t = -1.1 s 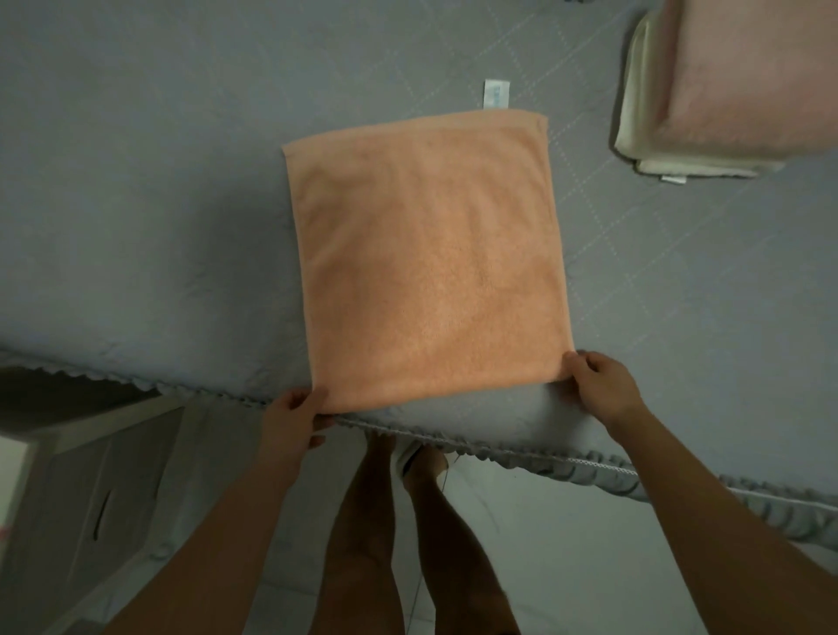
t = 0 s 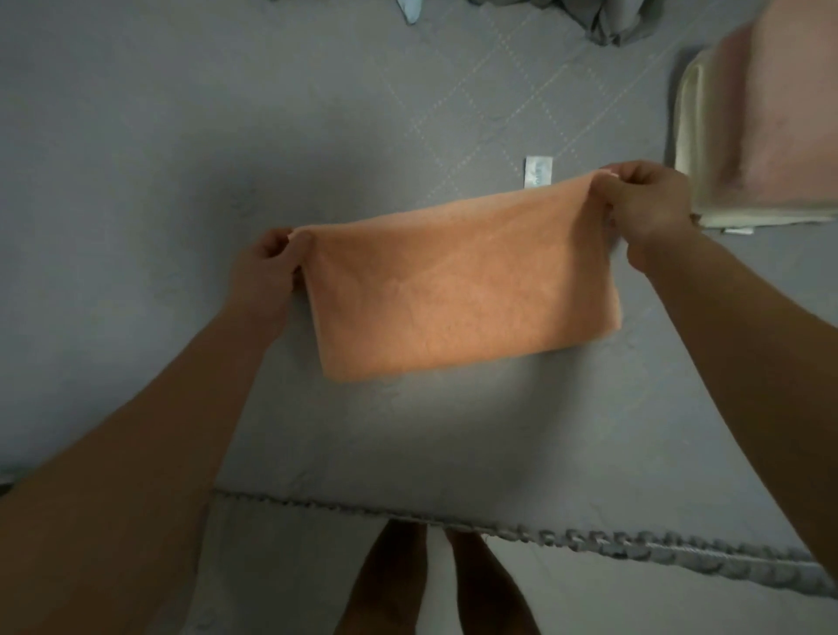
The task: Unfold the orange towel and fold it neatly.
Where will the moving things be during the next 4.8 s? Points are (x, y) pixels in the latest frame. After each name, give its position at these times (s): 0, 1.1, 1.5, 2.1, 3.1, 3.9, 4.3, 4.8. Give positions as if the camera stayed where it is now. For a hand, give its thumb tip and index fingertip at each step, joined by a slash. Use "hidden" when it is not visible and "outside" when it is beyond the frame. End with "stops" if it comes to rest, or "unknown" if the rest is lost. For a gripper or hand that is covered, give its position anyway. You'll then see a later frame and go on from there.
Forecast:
orange towel: (458, 281) (457, 270) (457, 270) (483, 261) (512, 365) (479, 319) (471, 347) outside
left hand: (309, 235)/(311, 238) (382, 261)/(364, 219) (407, 299)/(393, 251) (371, 306)/(357, 296) (416, 391)/(424, 385) (411, 268)/(417, 252) (415, 315)/(410, 334) outside/(815, 56)
right hand: (596, 179)/(594, 174) (451, 265)/(463, 203) (525, 263)/(543, 209) (593, 241)/(594, 253) (603, 368)/(586, 365) (546, 291)/(550, 292) (538, 339)/(536, 354) outside

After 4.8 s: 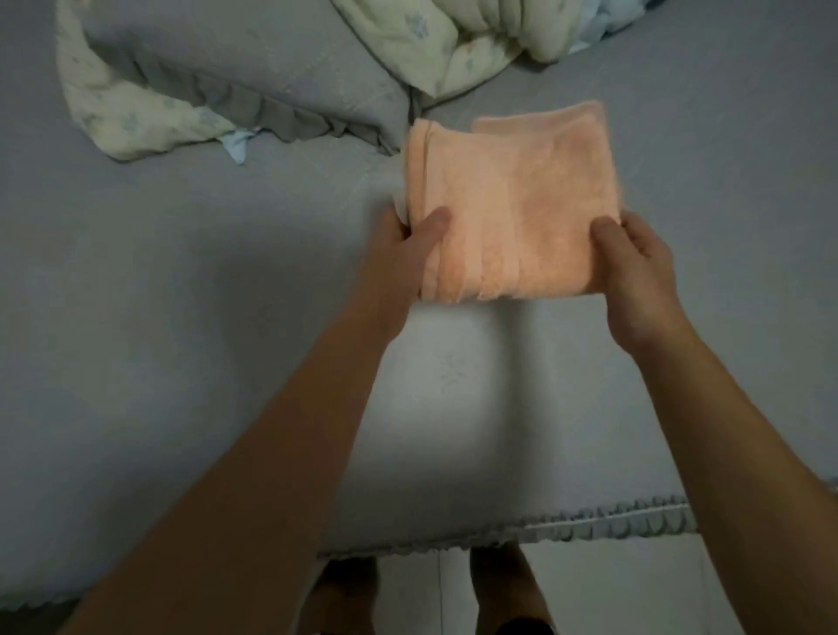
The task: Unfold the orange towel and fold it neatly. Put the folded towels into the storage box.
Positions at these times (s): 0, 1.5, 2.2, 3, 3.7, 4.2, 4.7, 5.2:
orange towel: (511, 216) outside outside outside outside outside outside outside
stack of folded pink and cream towels: (550, 122) outside outside outside outside outside outside outside
left hand: (449, 212)/(439, 202) outside/(809, 470) outside outside outside outside outside outside
right hand: (599, 221)/(584, 220) outside outside outside outside outside outside outside

